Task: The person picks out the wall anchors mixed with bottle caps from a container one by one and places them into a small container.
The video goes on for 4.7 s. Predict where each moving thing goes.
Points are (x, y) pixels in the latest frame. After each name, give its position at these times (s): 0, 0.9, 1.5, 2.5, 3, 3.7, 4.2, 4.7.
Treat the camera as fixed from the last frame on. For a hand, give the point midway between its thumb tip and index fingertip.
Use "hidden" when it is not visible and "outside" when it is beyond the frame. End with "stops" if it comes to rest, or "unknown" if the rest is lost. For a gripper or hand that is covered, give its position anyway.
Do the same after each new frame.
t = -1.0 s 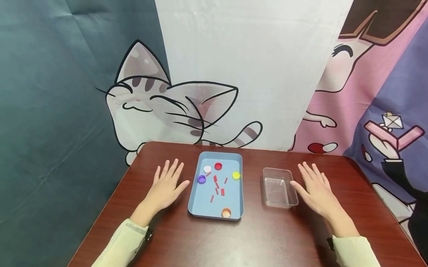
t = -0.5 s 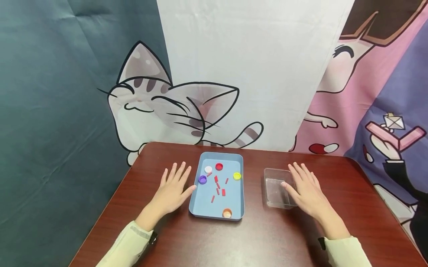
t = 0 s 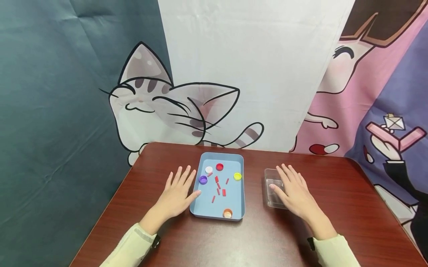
right hand: (275, 178) (256, 181) (243, 183) (225, 190) (219, 191) (214, 197) (212, 202) (212, 202)

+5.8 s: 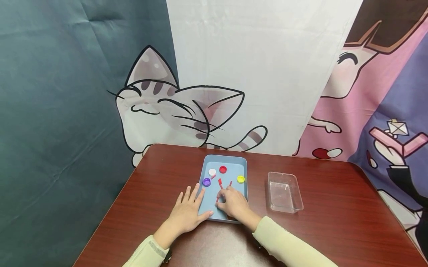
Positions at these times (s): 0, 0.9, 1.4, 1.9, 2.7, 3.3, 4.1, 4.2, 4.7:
red plastic wall anchor: (217, 200) (222, 193) (236, 189) (256, 186) (280, 185) (283, 183) (275, 194) stops
right hand: (216, 203) (222, 196) (236, 192) (255, 190) (281, 188) (285, 186) (273, 184) (270, 183) (256, 183)

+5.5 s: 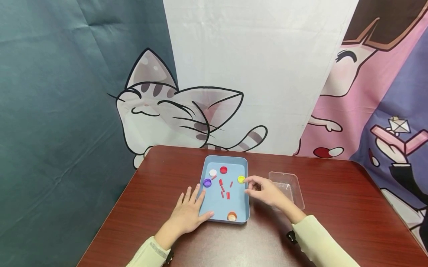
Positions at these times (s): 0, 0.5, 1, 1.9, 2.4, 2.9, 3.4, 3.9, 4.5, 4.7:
red plastic wall anchor: (229, 196) (229, 196) (229, 196) (229, 196) (229, 195) (230, 195) (231, 193) (238, 186) (248, 182) (253, 181)
right hand: (244, 189) (236, 192) (232, 194) (228, 199) (228, 200) (228, 199) (230, 197) (237, 189) (249, 185) (253, 184)

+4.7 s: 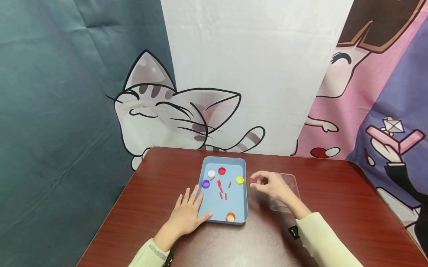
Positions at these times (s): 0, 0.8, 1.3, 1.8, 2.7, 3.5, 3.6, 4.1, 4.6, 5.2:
red plastic wall anchor: (251, 181) (270, 181) (275, 181) (278, 178) hidden hidden hidden (281, 192) stops
right hand: (252, 184) (270, 185) (277, 184) (279, 181) (260, 184) (243, 188) (241, 189) (234, 192) (228, 196) (225, 198)

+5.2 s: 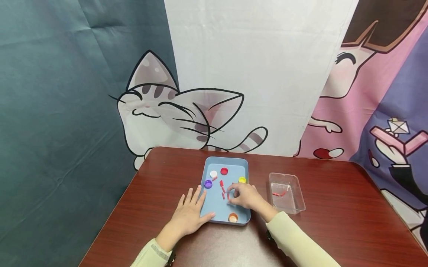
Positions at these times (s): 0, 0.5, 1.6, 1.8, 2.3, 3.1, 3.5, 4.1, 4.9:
red plastic wall anchor: (228, 197) (228, 197) (231, 192) (232, 189) (243, 186) (260, 183) (269, 183) (279, 185) (280, 180)
right hand: (227, 199) (227, 200) (230, 195) (232, 192) (243, 189) (260, 187) (269, 187) (279, 188) (280, 183)

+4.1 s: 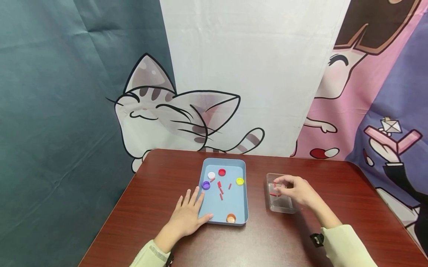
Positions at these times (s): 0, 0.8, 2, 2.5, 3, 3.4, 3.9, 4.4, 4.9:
right hand: (276, 187) (277, 183) (255, 180) (247, 179) (240, 180) (235, 182) (231, 184) (228, 187) (228, 189)

